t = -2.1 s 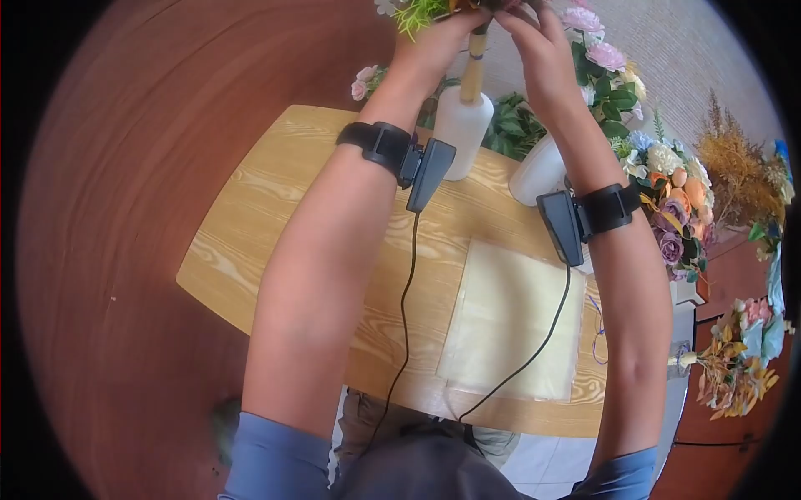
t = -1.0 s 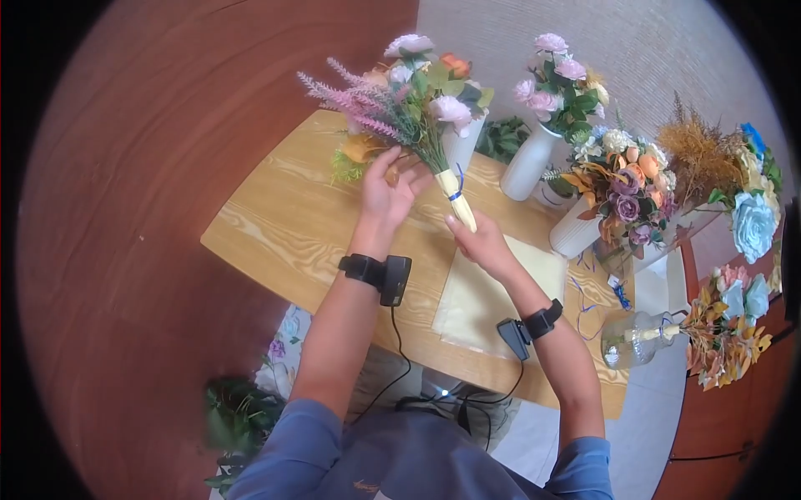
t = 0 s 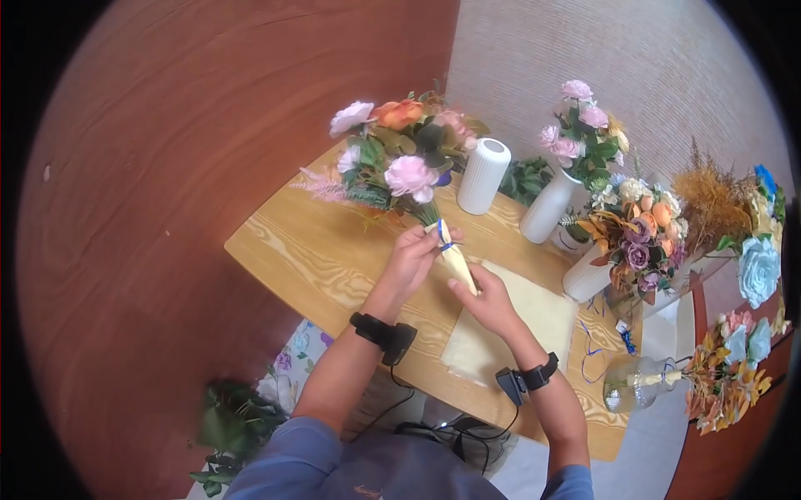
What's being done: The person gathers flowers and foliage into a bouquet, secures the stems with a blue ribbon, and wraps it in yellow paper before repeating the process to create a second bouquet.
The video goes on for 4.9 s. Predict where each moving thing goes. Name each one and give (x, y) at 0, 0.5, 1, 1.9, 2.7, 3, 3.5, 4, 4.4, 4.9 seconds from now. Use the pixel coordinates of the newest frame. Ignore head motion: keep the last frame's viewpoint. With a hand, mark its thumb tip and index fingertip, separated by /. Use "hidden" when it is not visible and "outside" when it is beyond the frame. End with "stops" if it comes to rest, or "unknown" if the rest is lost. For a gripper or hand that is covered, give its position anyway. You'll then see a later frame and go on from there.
pink and orange flower bouquet: (398, 162) (416, 165) (431, 185) (464, 167) (465, 170) (466, 170) (466, 172) (453, 178) (460, 174) (458, 171)
folded yellow wrapping paper: (453, 256) (462, 258) (472, 274) (492, 263) stops
thin blue ribbon: (446, 244) (461, 256) (470, 270) (495, 264) (499, 259) (496, 259) (495, 259) (494, 267) (485, 254) (480, 263)
left hand: (434, 230)/(449, 228) (447, 238)/(463, 234) (454, 250)/(471, 252) (475, 257)/(477, 262) (484, 261)/(490, 257) (491, 267)/(491, 256) (487, 263)/(484, 259) (485, 270)/(482, 266) (476, 261)/(476, 260) (469, 261)/(480, 257)
right hand: (458, 278)/(456, 268) (457, 273)/(450, 270) (466, 290)/(459, 290) (485, 281)/(479, 275) (488, 278)/(489, 268) (488, 278)/(490, 265) (487, 279)/(487, 272) (484, 283)/(489, 276) (487, 282)/(486, 274) (487, 283)/(485, 269)

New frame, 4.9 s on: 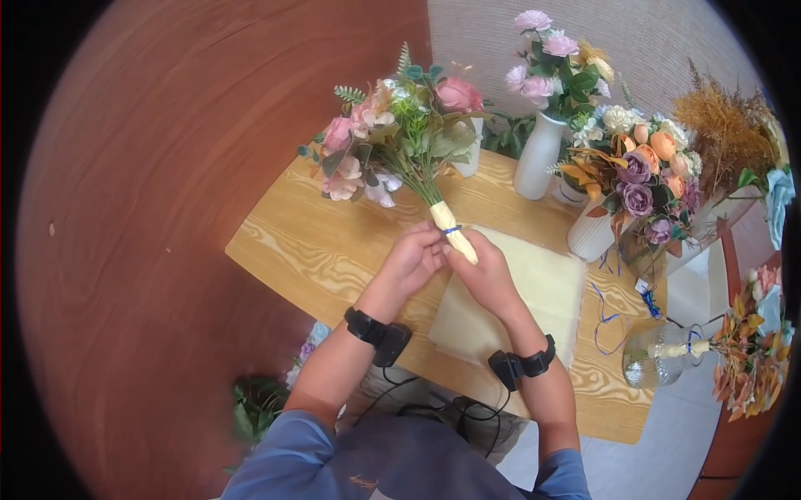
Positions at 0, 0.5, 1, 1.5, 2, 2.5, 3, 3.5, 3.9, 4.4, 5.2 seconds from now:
pink and orange flower bouquet: (398, 135) (403, 136) (393, 140) (386, 138) (402, 144) (392, 145) (369, 146) (376, 144) (405, 123) (436, 117) (428, 127)
folded yellow wrapping paper: (453, 232) (455, 231) (453, 234) (452, 235) (462, 238) (454, 233) (442, 238) (447, 236) (472, 222) (485, 214) (475, 221)
thin blue ribbon: (451, 230) (442, 222) (444, 222) (442, 226) (452, 228) (455, 226) (457, 229) (457, 234) (459, 229) (451, 243) (304, 225)
left hand: (437, 228)/(449, 223) (425, 223)/(424, 219) (431, 225)/(426, 213) (427, 222)/(443, 216) (444, 214)/(447, 208) (412, 219)/(420, 224) (445, 213)/(457, 190) (444, 245)/(450, 236) (414, 239)/(413, 244) (391, 280)/(391, 283) (301, 192)/(309, 191)
right hand: (451, 252)/(450, 236) (454, 249)/(456, 223) (452, 254)/(453, 227) (449, 252)/(440, 237) (453, 248)/(452, 230) (451, 253)/(445, 242) (449, 255)/(432, 251) (453, 252)/(437, 251) (474, 242)/(457, 239) (481, 232)/(475, 232) (470, 239)/(468, 230)

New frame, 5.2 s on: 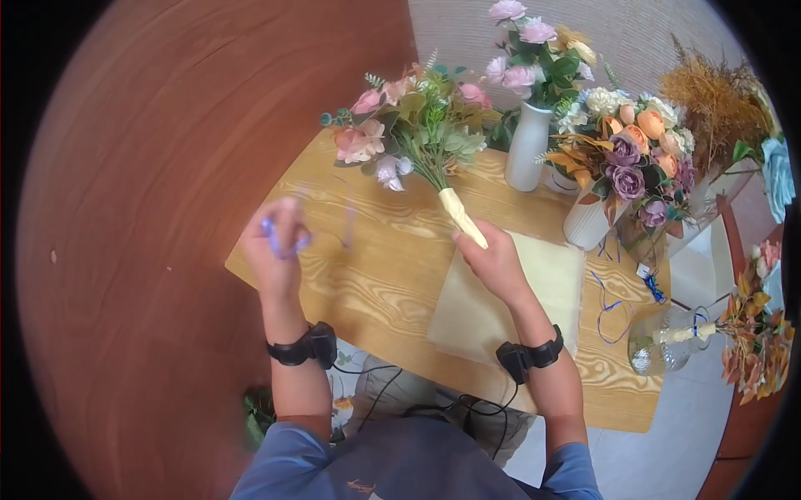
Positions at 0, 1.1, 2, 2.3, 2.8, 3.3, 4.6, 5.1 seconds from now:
pink and orange flower bouquet: (408, 127) (335, 152) (340, 168) (330, 170) (333, 171) (331, 175) (332, 167) (332, 163)
folded yellow wrapping paper: (463, 217) (404, 265) (406, 275) (411, 272) (416, 255) (410, 248) (409, 239) (434, 237)
thin blue ribbon: (294, 235) (429, 241) (602, 297) (601, 286) stops
left hand: (286, 203)/(294, 201) (404, 236)/(417, 208) (402, 245)/(417, 214) (407, 241)/(418, 214) (423, 240)/(439, 217) (374, 220)/(394, 208) (374, 205)/(386, 203) (376, 207)/(394, 205)
right hand: (458, 236)/(457, 227) (445, 257)/(455, 232) (632, 302)/(636, 314) (627, 295)/(638, 293) (415, 273)/(411, 269) (417, 259)/(417, 272) (427, 278)/(424, 236) (466, 226)/(454, 232)

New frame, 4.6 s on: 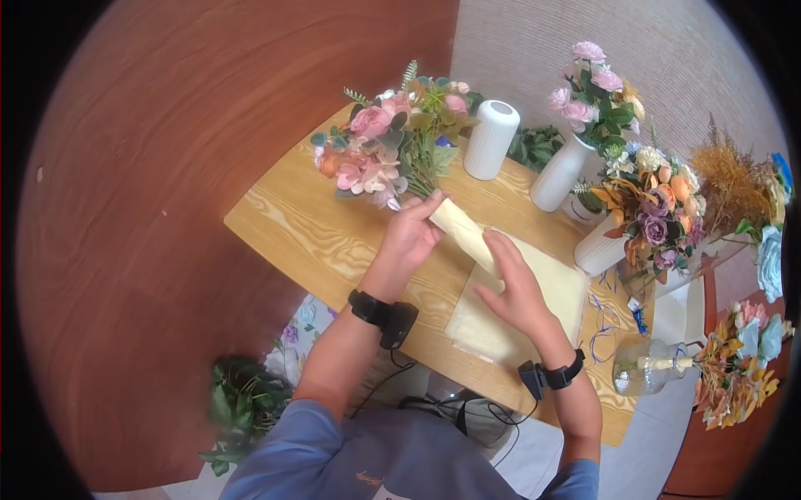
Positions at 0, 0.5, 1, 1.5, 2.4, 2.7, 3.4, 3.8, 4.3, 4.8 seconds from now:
pink and orange flower bouquet: (398, 144) (403, 139) (403, 127) (384, 136) (395, 133) (405, 138) (431, 148) (399, 143) (346, 145) (358, 146)
folded yellow wrapping paper: (466, 235) (487, 237) (486, 239) (474, 235) (485, 246) (496, 263) (521, 253) (526, 245) (542, 229) (526, 284)
thin blue ribbon: hidden hidden hidden hidden hidden (453, 215) (444, 239) (428, 223) (399, 206) (408, 211)
left hand: (433, 193)/(444, 194) (437, 196)/(454, 198) (443, 187)/(455, 193) (428, 184)/(440, 190) (447, 185)/(460, 188) (446, 195)/(454, 198) (441, 212)/(449, 216) (421, 200)/(430, 206) (385, 186)/(395, 187) (395, 191)/(405, 192)
right hand: (478, 275)/(488, 236) (517, 234)/(500, 236) (503, 257)/(485, 259) (508, 262)/(532, 227) (494, 276)/(519, 241) (519, 265)/(546, 231) (575, 240)/(576, 230) (596, 245)/(584, 245) (593, 261)/(578, 245) (566, 294)/(568, 280)

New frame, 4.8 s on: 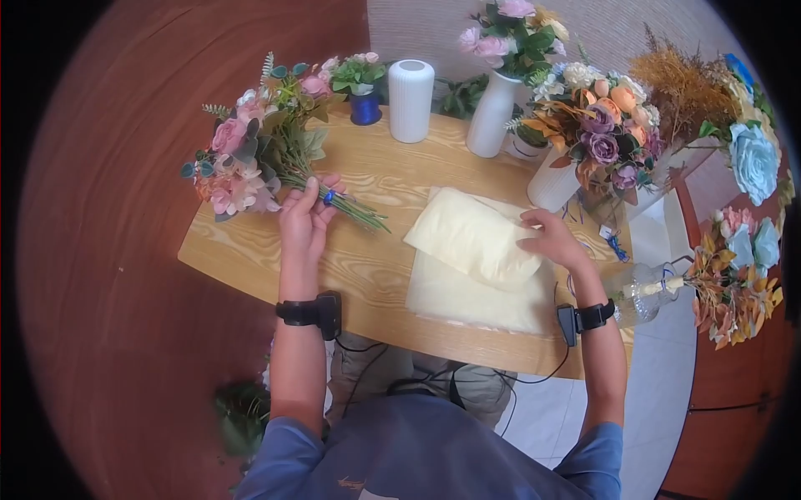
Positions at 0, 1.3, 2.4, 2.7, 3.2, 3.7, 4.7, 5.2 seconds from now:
pink and orange flower bouquet: (263, 147) (303, 136) (318, 143) (324, 139) (327, 137) stops
folded yellow wrapping paper: (473, 237) (479, 220) (469, 235) stops
thin blue ribbon: (329, 196) (364, 199) (383, 211) (382, 214) (381, 216) (387, 219) (394, 218) (385, 223)
left hand: (310, 180)/(321, 178) (345, 179)/(357, 178) (363, 188)/(377, 189) (366, 192)/(380, 195) (369, 190)/(378, 194) (373, 192)/(378, 199) stops
right hand: (524, 238)/(523, 223) (441, 222)/(446, 205) (407, 191)/(404, 208) (402, 203)/(399, 206) (397, 230)/(401, 231) (406, 224)/(402, 212) (423, 207)/(424, 206) (405, 230)/(406, 212)

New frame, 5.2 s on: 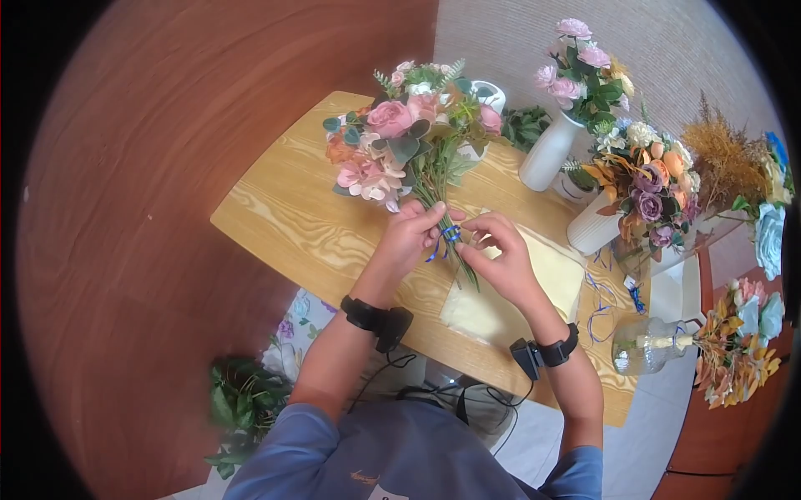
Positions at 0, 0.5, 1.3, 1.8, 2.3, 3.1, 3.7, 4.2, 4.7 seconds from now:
pink and orange flower bouquet: (411, 144) (411, 145) (413, 153) (405, 155) (406, 155) (397, 154) (347, 141) (339, 137) (358, 141)
thin blue ribbon: (448, 235) (448, 237) (446, 244) (449, 238) (447, 241) (446, 236) (502, 218) (605, 285) (602, 311)
left hand: (438, 202)/(445, 213) (440, 205)/(443, 213) (442, 204)/(443, 215) (440, 205)/(435, 214) (438, 208)/(433, 216) (427, 205)/(428, 215) (379, 183)/(385, 189) (367, 176)/(375, 179) (380, 183)/(384, 185)
right hand: (465, 245)/(470, 229) (468, 239)/(470, 229) (460, 256)/(459, 242) (451, 256)/(445, 240) (444, 252)/(443, 240) (476, 228)/(476, 223) (574, 214)/(568, 209) (649, 283)/(645, 278) (626, 298)/(625, 301)

